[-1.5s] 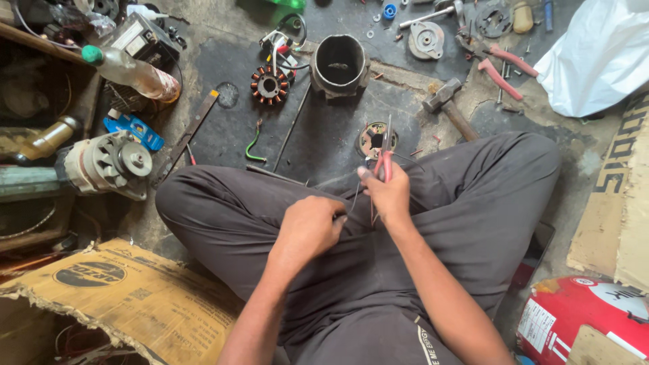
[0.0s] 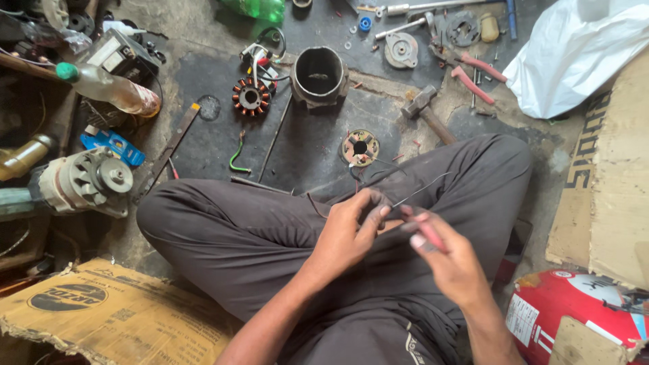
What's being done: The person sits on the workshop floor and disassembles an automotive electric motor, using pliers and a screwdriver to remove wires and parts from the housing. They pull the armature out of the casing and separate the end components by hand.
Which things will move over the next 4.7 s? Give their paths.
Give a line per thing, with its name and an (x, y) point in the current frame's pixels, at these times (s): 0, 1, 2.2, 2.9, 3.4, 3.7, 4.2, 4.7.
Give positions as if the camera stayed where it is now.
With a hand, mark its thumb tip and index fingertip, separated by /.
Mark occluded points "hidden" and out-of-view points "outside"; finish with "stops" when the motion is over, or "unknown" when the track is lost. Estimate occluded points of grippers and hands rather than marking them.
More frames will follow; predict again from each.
pink-handled needle-nose pliers: (421, 224) (410, 221) (434, 216) (412, 226) (435, 193) (425, 218) (420, 223) (420, 210)
thin piece of copper wire: (406, 199) (388, 216) (408, 210) (391, 220) (390, 212) (393, 196) (397, 212) (400, 204)
left hand: (387, 208)/(383, 207) (401, 222)/(367, 228) (394, 223)/(381, 236) (398, 233)/(379, 229) (400, 208)/(372, 219) (394, 204)/(391, 199) (414, 232)/(393, 224) (408, 209)/(372, 224)
right hand: (416, 236)/(413, 216) (419, 257)/(403, 231) (432, 252)/(426, 228) (422, 262)/(408, 235) (427, 236)/(426, 193) (439, 259)/(424, 220) (429, 261)/(414, 233) (421, 255)/(413, 225)

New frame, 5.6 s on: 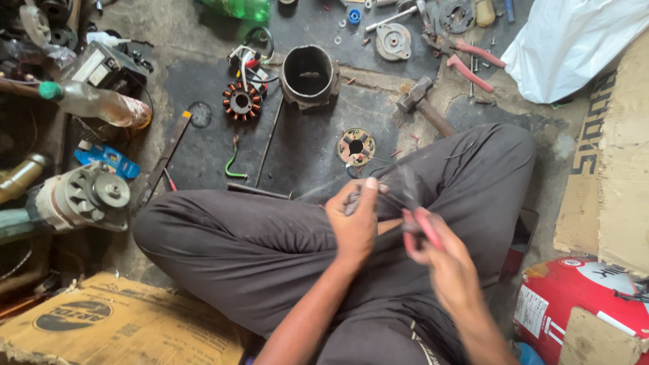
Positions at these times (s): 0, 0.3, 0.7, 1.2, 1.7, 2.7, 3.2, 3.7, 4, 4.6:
pink-handled needle-nose pliers: (416, 213) (424, 272) stops
thin piece of copper wire: (377, 181) (381, 197) (400, 206) (440, 240) (451, 249) (426, 203) (425, 208) (422, 214) (426, 213) (432, 207)
left hand: (373, 180)/(382, 189) (386, 195)/(382, 209) (379, 203)/(384, 201) (388, 252)/(403, 233) (409, 251)/(399, 239) (387, 216)/(388, 206) (403, 224)/(397, 213) (403, 225)/(401, 213) (403, 226)/(401, 214) (391, 224)/(402, 208)
right hand: (422, 254)/(418, 214) (442, 286)/(444, 253) (420, 215)/(419, 207) (476, 230)/(481, 232) (496, 241)/(497, 246) (459, 185)/(471, 202) (455, 216)/(447, 199) (443, 223)/(448, 186) (455, 216)/(457, 197) (469, 208)/(470, 197)

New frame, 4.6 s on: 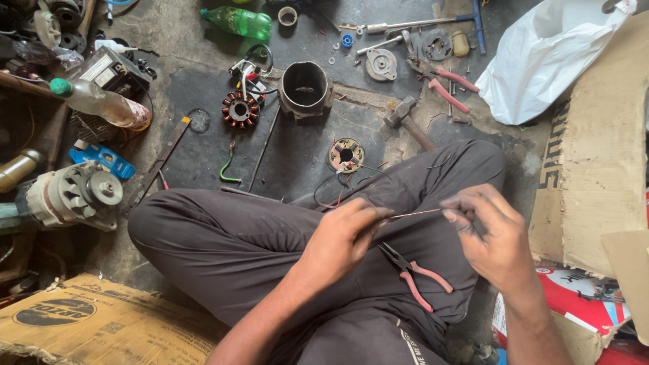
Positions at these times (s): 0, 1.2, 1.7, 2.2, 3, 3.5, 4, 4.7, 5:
pink-handled needle-nose pliers: (409, 271) (409, 271) (409, 271) (409, 271) (424, 269) (419, 244) (449, 223) (410, 277) (410, 277)
thin piece of copper wire: (416, 213) (409, 227) (409, 223) (414, 235) (407, 217) (412, 222) (393, 230) hidden hidden
left hand: (378, 228)/(388, 213) (386, 233)/(388, 227) (378, 235)/(387, 219) (379, 245)/(375, 235) (398, 229)/(395, 224) (406, 242)/(398, 231) (397, 235)/(370, 241) (304, 170)/(290, 139) (320, 165)/(317, 147)
right hand: (449, 214)/(449, 204) (433, 244)/(434, 218) (446, 232)/(444, 218) (441, 220)/(450, 229) (427, 294)/(421, 282) (426, 276)/(412, 248) (440, 266)/(432, 237) (373, 192)/(382, 143) (348, 181)/(353, 126)

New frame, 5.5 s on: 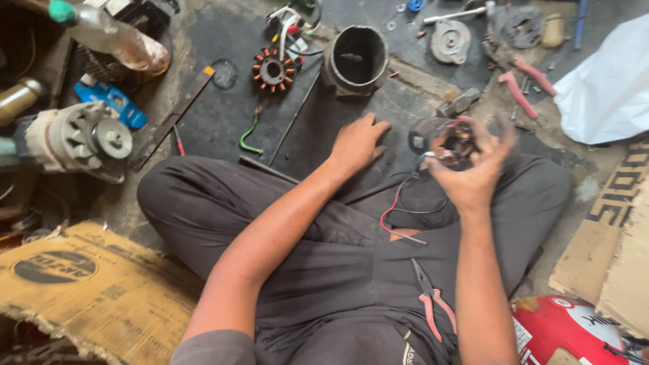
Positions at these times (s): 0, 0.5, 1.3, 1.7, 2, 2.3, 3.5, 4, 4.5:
round brush holder plate with wires: (453, 143) (389, 148) (393, 147) stops
left hand: (381, 150)/(385, 127) (357, 107)/(356, 104) (380, 157)/(383, 153) (390, 157)/(391, 153) (373, 144)/(376, 142) (356, 135)/(357, 136) (390, 152)/(388, 143) (387, 168)/(387, 147) (386, 170)/(389, 148)
right hand: (428, 159)/(496, 119) (387, 169)/(400, 109) (397, 176)/(402, 157) (394, 173)/(405, 160) (414, 161)/(420, 143) (392, 161)/(400, 150) (409, 149)/(412, 138) (400, 153)/(398, 143) (403, 162)/(399, 151)

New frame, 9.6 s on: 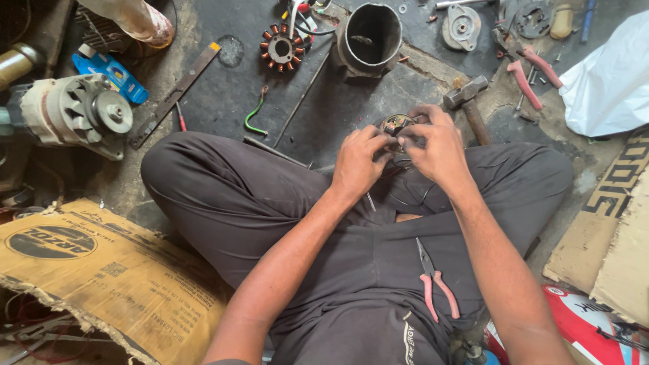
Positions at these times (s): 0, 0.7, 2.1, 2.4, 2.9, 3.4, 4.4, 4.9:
pink-handled needle-nose pliers: (431, 276) (431, 276) (431, 276) (431, 276) (427, 277) (461, 180) (440, 144) (442, 141)
left hand: (392, 155)/(393, 143) (389, 155)/(389, 142) (390, 149)/(399, 133) stops
right hand: (405, 143)/(404, 132) (402, 143)/(399, 132) (458, 162)/(467, 150) (495, 153)/(507, 150) (421, 313)/(432, 274) (464, 194)/(470, 178) (466, 152)/(460, 137) (456, 149)/(460, 129)

